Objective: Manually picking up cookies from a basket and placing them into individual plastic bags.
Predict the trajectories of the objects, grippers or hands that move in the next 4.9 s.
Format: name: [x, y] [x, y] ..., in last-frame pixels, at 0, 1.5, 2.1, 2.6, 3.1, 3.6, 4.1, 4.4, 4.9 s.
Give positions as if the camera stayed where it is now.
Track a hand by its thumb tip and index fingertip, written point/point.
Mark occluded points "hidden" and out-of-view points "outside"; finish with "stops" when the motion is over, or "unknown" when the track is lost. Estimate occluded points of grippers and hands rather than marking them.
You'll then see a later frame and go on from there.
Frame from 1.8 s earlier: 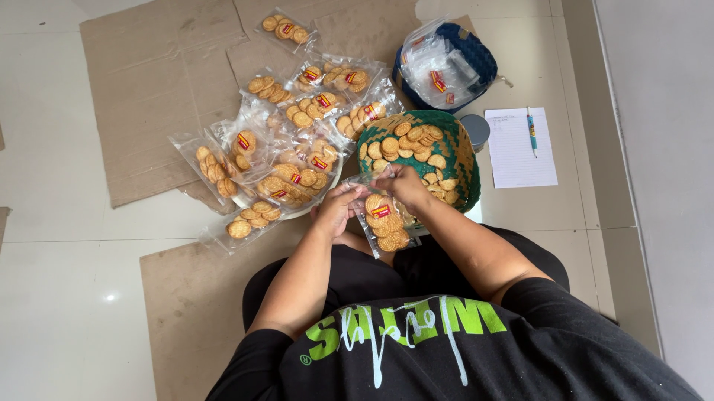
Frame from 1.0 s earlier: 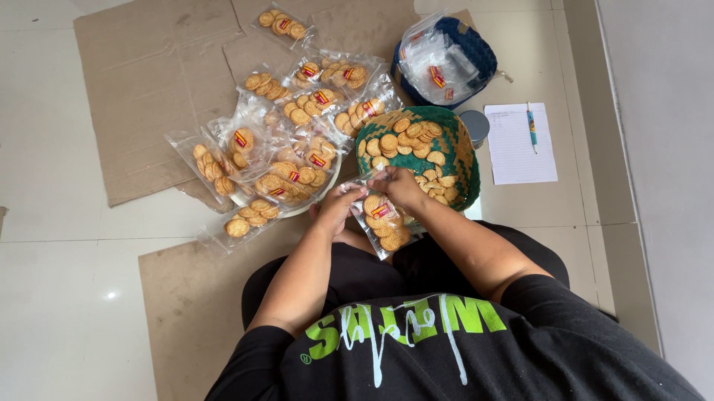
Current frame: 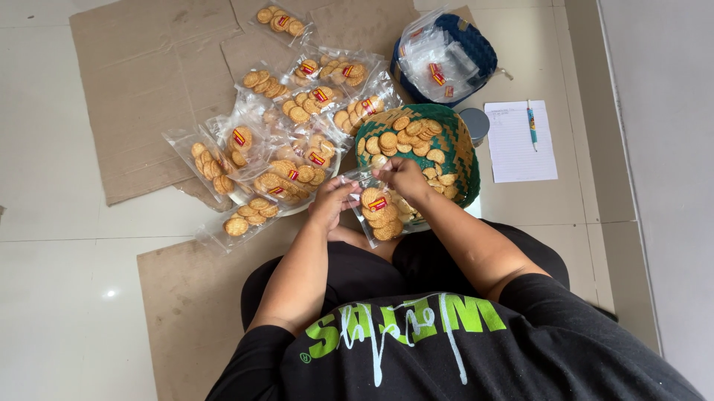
clear bag full of cookies: [378, 208] [381, 210] [376, 206] [379, 208] [379, 211] [373, 210] [393, 206] [397, 146] [330, 91]
left hand: [356, 182]/[353, 184] [360, 185]/[358, 186] [354, 181]/[354, 181] [360, 184]/[359, 184] [364, 188]/[362, 186] [360, 186]/[359, 184] [362, 189]/[363, 188] [390, 223]/[383, 223] [398, 232]/[391, 228]
right hand: [375, 172]/[382, 175] [369, 184]/[375, 181] [374, 176]/[380, 174] [373, 179]/[378, 177] [368, 187]/[373, 183] [371, 187]/[373, 183] [390, 177]/[389, 175] [429, 129]/[428, 133] [371, 88]/[366, 89]

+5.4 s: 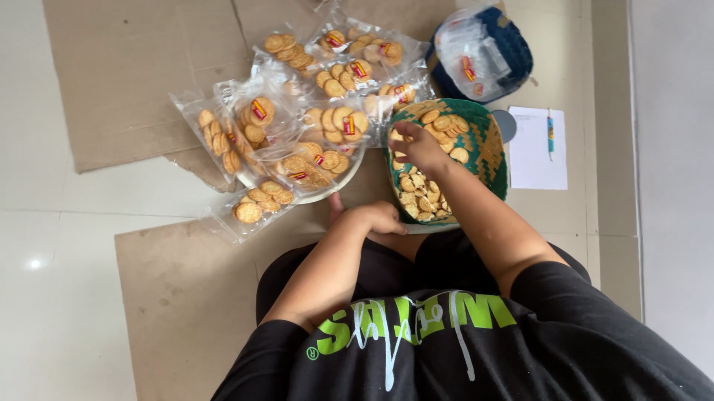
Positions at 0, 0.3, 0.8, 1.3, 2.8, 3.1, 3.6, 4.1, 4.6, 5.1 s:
clear plastic bag with red label: [469, 57] [469, 57] [469, 57] [469, 57] [469, 57] [459, 42] [490, 49] [433, 207] [437, 254] [435, 267]
left hand: [405, 232]/[395, 229] [395, 242]/[384, 236] [382, 232]/[374, 221] [392, 215]/[379, 202] [394, 175]/[397, 169] [405, 168]/[406, 166] [399, 174]/[402, 168] [437, 235]/[430, 195] [448, 243]/[450, 193] [434, 220]/[462, 208]
right hand: [387, 141]/[398, 125] [484, 183]/[483, 174] [491, 233]/[489, 220] [509, 245]/[508, 237] [462, 78]/[458, 73] [445, 84]/[458, 55] [519, 60]/[541, 40] [427, 209]/[430, 181] [441, 220]/[454, 191] [440, 232]/[449, 215]

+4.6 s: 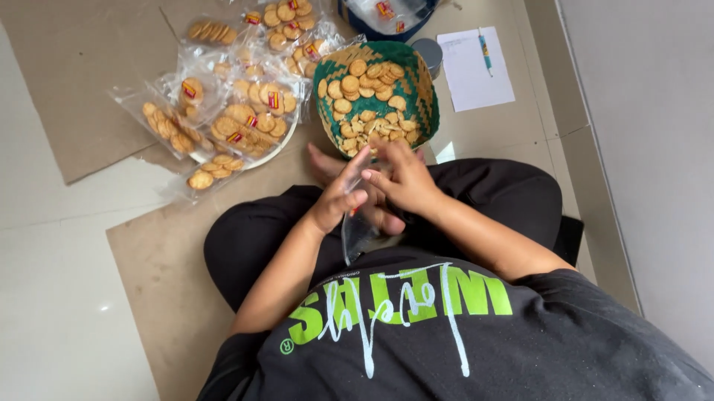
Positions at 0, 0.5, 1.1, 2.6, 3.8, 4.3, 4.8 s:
clear plastic bag with red label: [359, 214] [354, 226] [351, 229] [362, 213] [324, 178] [330, 188] [326, 189]
round golden cookie: hidden hidden hidden hidden [345, 94] [345, 135] [334, 179]
left hand: [366, 199]/[367, 147] [340, 177]/[377, 159] [351, 188]/[380, 162] [375, 206]/[376, 172] [288, 146]/[330, 152] [304, 143]/[347, 161] [302, 145]/[342, 157]
right hand: [364, 178]/[372, 144] [359, 190]/[360, 169] [359, 198]/[368, 182] [387, 212]/[395, 208] [343, 118]/[339, 111] [353, 133]/[354, 119] [340, 140]/[334, 143]

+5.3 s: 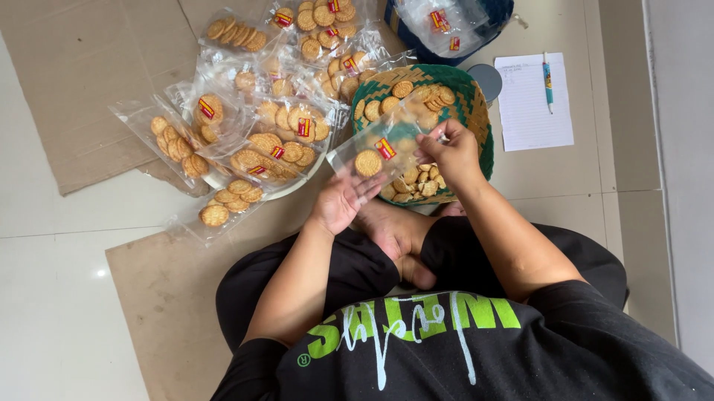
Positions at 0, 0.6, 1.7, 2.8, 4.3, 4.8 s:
clear plastic bag with red label: [383, 145] [351, 143] [364, 155] [379, 158] [389, 170] [389, 171]
round golden cookie: [368, 164] [337, 160] [345, 169] [357, 161] [366, 167] [366, 168]
round golden cookie: hidden hidden [434, 115] [448, 140] [394, 181] [384, 183]
left hand: [347, 174]/[361, 155] [344, 170]/[332, 160] [356, 183]/[343, 167] [360, 171]/[355, 170] [368, 175]/[366, 172] [367, 178]/[366, 172]
right hand: [420, 136]/[430, 141] [441, 123]/[450, 110] [433, 127]/[440, 119] [455, 141]/[466, 126] [407, 190]/[403, 171] [410, 191]/[399, 175]

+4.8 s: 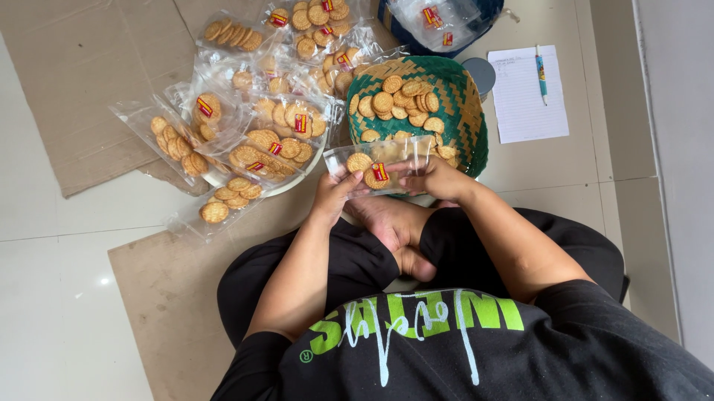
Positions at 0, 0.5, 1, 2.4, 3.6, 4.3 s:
clear plastic bag with red label: [380, 165] [394, 187] [391, 209] [359, 139] [362, 151] [368, 157]
round golden cookie: [358, 163] [375, 194] [377, 223] [325, 160] [326, 160] [331, 164]
round golden cookie: [376, 177] [395, 198] [397, 223] [341, 177] [335, 179] [339, 182]
round golden cookie: hidden hidden hidden [425, 112] [446, 136] [428, 137]
left hand: [359, 173]/[359, 167] [329, 159]/[377, 174] [397, 222]/[395, 211] [322, 161]/[330, 155] [328, 160]/[332, 150] [333, 163]/[337, 153]
right hand: [402, 185]/[390, 169] [425, 190]/[406, 185] [388, 207]/[402, 202] [418, 126]/[434, 89] [442, 151]/[444, 128] [434, 138]/[445, 130]

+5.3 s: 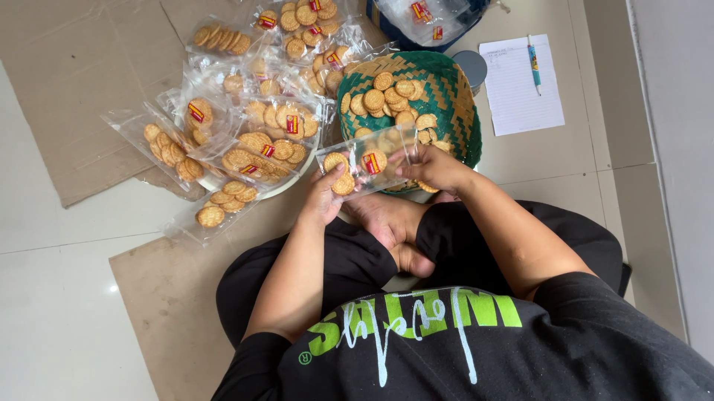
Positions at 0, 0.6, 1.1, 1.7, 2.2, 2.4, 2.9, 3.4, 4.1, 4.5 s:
clear plastic bag with red label: [368, 160] [369, 164] [370, 165] [368, 166] [354, 154] [358, 155] [360, 157] [364, 164] stops
round golden cookie: [336, 164] [336, 164] [335, 166] [334, 168] [318, 167] [319, 166] [320, 167] [330, 168] stops
round golden cookie: [374, 162] [365, 165] [358, 164] [356, 166] [339, 159] [341, 161] [343, 161] [354, 164] stops
round golden cookie: [427, 185] [427, 189] [428, 191] [431, 192] [429, 125] [421, 126] [403, 147] [392, 168] [385, 168] [380, 169]
left hand: [341, 164]/[344, 154] [348, 167]/[346, 159] [336, 158]/[346, 166] [351, 173]/[349, 171] [333, 166]/[333, 167] [334, 169]/[335, 169] [336, 170]/[335, 159] [349, 170]/[345, 158] [353, 175]/[350, 165] [355, 175]/[350, 168]
right hand: [396, 175]/[388, 159] [395, 180]/[384, 170] [397, 185]/[377, 162] [395, 185]/[375, 165] [428, 129]/[433, 104] [419, 130]/[433, 113] [406, 141]/[412, 134] [395, 171]/[392, 152] stops

